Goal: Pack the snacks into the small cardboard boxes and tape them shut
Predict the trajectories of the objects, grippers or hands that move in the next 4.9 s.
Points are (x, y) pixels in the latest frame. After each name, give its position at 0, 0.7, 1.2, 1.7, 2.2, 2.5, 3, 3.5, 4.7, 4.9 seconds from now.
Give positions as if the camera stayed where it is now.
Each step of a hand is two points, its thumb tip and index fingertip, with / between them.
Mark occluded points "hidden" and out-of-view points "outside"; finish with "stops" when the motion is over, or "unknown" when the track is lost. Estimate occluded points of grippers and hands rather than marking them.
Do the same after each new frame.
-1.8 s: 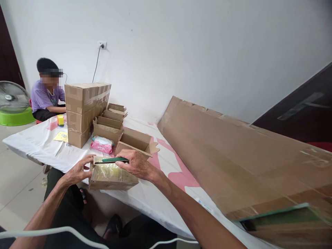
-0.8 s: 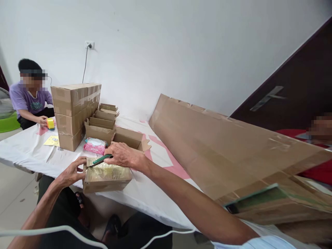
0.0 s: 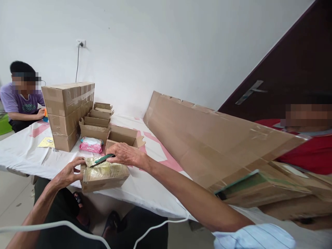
green utility knife: (104, 159) (113, 158) (108, 157) (101, 161) (107, 162) (107, 161) (113, 162) (148, 152) (149, 179) (149, 179)
left hand: (86, 176)/(90, 167) (85, 178)/(91, 167) (87, 175)/(93, 165) (86, 177)/(92, 168) (86, 178)/(91, 169) (85, 177)/(92, 169) (87, 175)/(91, 168) (88, 172)/(92, 166) (85, 179)/(89, 151) (86, 165)/(89, 154)
right hand: (109, 159)/(111, 162) (116, 159)/(116, 162) (113, 157)/(112, 159) (106, 160)/(108, 163) (109, 162)/(111, 164) (108, 162)/(110, 163) (117, 161)/(120, 163) (149, 153)/(149, 155) (114, 182)/(116, 151) (113, 183)/(115, 155)

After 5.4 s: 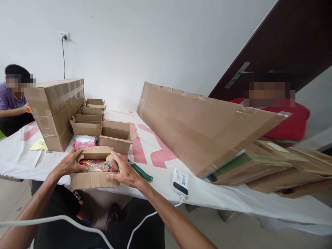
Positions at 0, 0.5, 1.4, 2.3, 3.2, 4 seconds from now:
left hand: (88, 169)/(86, 151) (81, 164)/(83, 151) (77, 152)/(77, 152) (87, 143)/(88, 144) (90, 143)/(93, 146) (82, 145)/(84, 147)
right hand: (107, 179)/(108, 151) (116, 162)/(113, 153) (110, 158)/(111, 159) (97, 142)/(95, 145) (97, 142)/(94, 144) (93, 142)/(93, 147)

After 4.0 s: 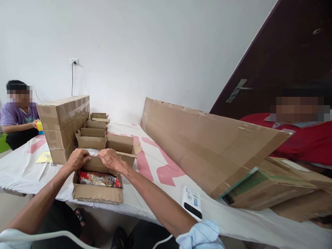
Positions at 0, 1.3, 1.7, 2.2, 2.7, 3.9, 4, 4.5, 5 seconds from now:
small cardboard box with yellowish tape: (99, 182) (100, 182) (102, 182) (102, 183) (101, 183) (102, 189) stops
left hand: (88, 158)/(90, 159) (87, 179)/(82, 171) (91, 188)/(90, 176) (89, 179)/(93, 179) (91, 181)/(95, 182) (94, 170)/(93, 171) (94, 171)/(93, 168) (93, 167)/(91, 168) (94, 173)/(88, 177)
right hand: (99, 155)/(98, 160) (108, 175)/(110, 172) (127, 170)/(124, 173) (109, 173)/(112, 174) (115, 173)/(108, 177) (115, 173)/(121, 172) (115, 172)/(121, 172) (109, 176)/(109, 171) (109, 172)/(112, 173)

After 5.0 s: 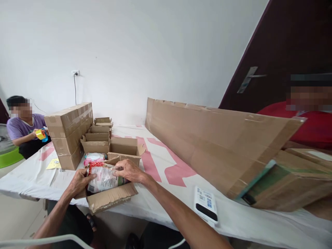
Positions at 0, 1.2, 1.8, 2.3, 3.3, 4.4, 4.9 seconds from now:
red and clear rice cracker bag: (104, 176) (117, 181) (118, 184) (110, 176) (104, 173) (110, 156) (108, 153)
left hand: (98, 175)/(93, 180) (94, 168)/(95, 173) (92, 168)/(95, 177) (99, 179)/(97, 184) (107, 189)/(113, 175) (101, 169)/(104, 163) (96, 167)/(100, 159)
right hand: (113, 175)/(116, 175) (115, 182)/(114, 177) (117, 179)/(116, 178) (119, 175)/(117, 177) (122, 168)/(119, 160) (120, 153)/(118, 149) (120, 149)/(117, 147)

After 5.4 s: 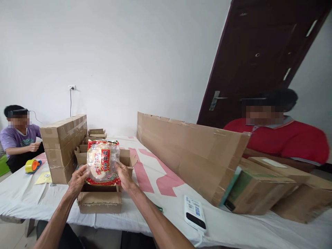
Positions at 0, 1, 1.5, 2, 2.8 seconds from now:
left hand: (92, 171)/(93, 165) (92, 175)/(91, 175) (92, 176)/(90, 175) (88, 184)/(91, 178) (89, 183)/(89, 180)
right hand: (113, 162)/(110, 162) (113, 160)/(109, 161) (108, 168)/(107, 167) (110, 169)/(107, 169) (111, 170)/(107, 170)

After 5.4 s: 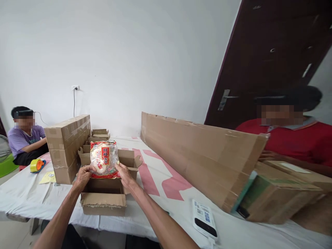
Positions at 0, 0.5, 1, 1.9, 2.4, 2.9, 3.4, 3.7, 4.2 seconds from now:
small cardboard box with yellowish tape: (104, 192) (105, 191) (117, 196) (114, 200) (116, 205) stops
red and clear rice cracker bag: (104, 160) (121, 147) (119, 146) (77, 139) (88, 147) (94, 160) (94, 177) (95, 181) (94, 176)
right hand: (113, 163)/(110, 164) (132, 152)/(129, 151) (131, 151)/(129, 154) (122, 181)/(118, 170) (130, 189)/(123, 189) (129, 189)/(125, 189) (132, 179)/(130, 177) (139, 163)/(142, 164) (147, 167)/(147, 168)

